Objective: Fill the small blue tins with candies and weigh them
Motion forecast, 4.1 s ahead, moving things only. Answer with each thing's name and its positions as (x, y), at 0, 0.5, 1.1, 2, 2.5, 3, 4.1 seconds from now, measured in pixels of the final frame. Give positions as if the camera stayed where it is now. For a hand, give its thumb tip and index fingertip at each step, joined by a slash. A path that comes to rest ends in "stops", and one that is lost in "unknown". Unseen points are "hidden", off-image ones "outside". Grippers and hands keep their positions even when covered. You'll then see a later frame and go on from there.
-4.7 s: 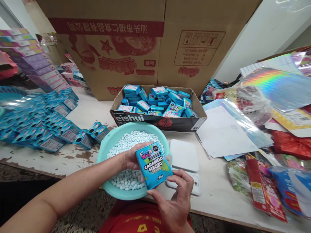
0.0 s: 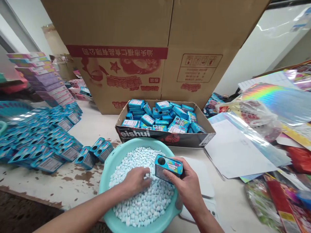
small blue candy tin: (169, 169) (155, 174) (158, 170) (170, 172) (200, 173) (199, 170) hidden
small blue candy tin: hidden hidden hidden hidden hidden (182, 128) (228, 200)
left hand: (152, 180)/(151, 178) (144, 144)/(142, 148) (152, 141)/(149, 147) (144, 143)/(145, 146) (152, 147)/(153, 146) (180, 132)/(178, 128) (214, 184)/(199, 182)
right hand: (164, 169)/(168, 162) (150, 176)/(153, 167) (151, 173)/(154, 166) (167, 176)/(171, 164) (199, 170)/(203, 166) (240, 197)/(247, 193) outside/(246, 189)

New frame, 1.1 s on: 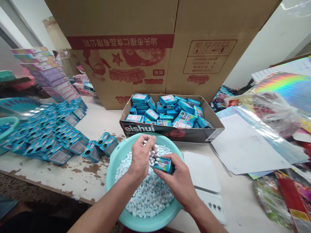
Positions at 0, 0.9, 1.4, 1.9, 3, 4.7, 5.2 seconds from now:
small blue candy tin: (163, 165) (176, 167) (206, 168) (205, 165) hidden (92, 165) (101, 156)
small blue candy tin: hidden hidden hidden (188, 123) (239, 198) hidden hidden
left hand: (157, 136)/(154, 142) (149, 137)/(149, 141) (157, 142)/(158, 140) (185, 127)/(183, 122) (224, 181)/(207, 178) (94, 163)/(90, 159) (89, 162)/(85, 157)
right hand: (156, 168)/(159, 160) (172, 171)/(177, 159) (205, 166)/(210, 161) (250, 194)/(257, 191) outside/(259, 187) unknown

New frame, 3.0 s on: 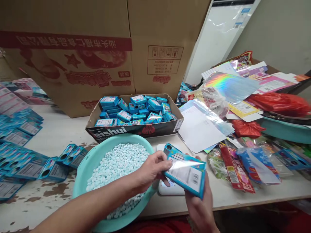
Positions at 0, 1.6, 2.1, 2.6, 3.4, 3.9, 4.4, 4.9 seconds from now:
small blue candy tin: hidden (52, 186) (64, 172) stops
small blue candy tin: (185, 171) hidden hidden (192, 187) (187, 178) (141, 163) (129, 166) (129, 168)
left hand: (174, 161)/(165, 163) (54, 183)/(48, 180) (48, 184)/(42, 180) (61, 176)/(60, 170) (134, 178)/(131, 172) (121, 153)/(118, 153) (117, 139)/(115, 145) (118, 141)/(116, 147)

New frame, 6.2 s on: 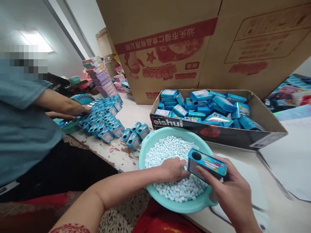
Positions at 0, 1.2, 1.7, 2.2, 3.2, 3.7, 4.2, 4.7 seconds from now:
small blue candy tin: (207, 167) (189, 162) (190, 163) (196, 165) (258, 172) (254, 174) stops
small blue candy tin: hidden hidden hidden hidden (168, 109) (209, 162) (270, 175) (195, 164)
right hand: (201, 166)/(207, 160) (184, 165)/(187, 159) (184, 166)/(189, 159) (189, 165)/(195, 159) (256, 167)/(266, 168) (201, 166)/(210, 152) (270, 168)/(269, 163) (190, 164)/(194, 159)

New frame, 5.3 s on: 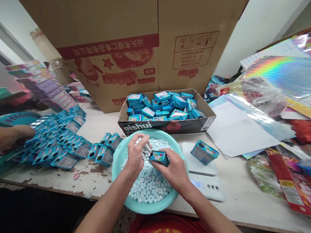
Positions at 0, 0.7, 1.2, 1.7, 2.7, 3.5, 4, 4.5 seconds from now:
small blue candy tin: (159, 159) (160, 160) (158, 160) (171, 154) (156, 159) (158, 159) (159, 156) (160, 159)
left hand: (149, 135)/(146, 139) (152, 135)/(151, 140) (148, 134)/(148, 138) (166, 172)/(166, 161) (146, 134)/(144, 138) (152, 133)/(150, 137) stops
right hand: (152, 163)/(155, 154) (155, 165)/(158, 156) (156, 164)/(159, 155) (167, 155)/(172, 147) (152, 163)/(154, 155) (154, 162)/(156, 154) (155, 161)/(157, 154) (157, 164)/(160, 156)

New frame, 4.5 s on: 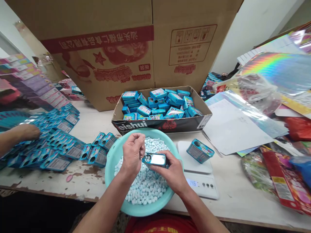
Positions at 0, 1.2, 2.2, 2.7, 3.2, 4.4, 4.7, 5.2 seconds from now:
small blue candy tin: (200, 151) (200, 151) (200, 151) (200, 151) (200, 151) (200, 151) (199, 149) (107, 120)
small blue candy tin: (155, 161) (250, 197) (256, 204) (253, 202) (250, 201) (248, 200) (240, 188) (201, 153)
left hand: (148, 135)/(144, 139) (184, 124)/(179, 134) (213, 120)/(206, 124) (212, 122)/(207, 124) (213, 124)/(209, 126) (191, 142)/(192, 137) (201, 152)/(205, 145) (109, 120)/(99, 113)
right hand: (151, 165)/(155, 156) (251, 194)/(259, 189) (259, 199)/(263, 195) (258, 199)/(261, 194) (253, 197)/(258, 192) (250, 196)/(257, 191) (242, 183)/(248, 178) (201, 154)/(208, 147)

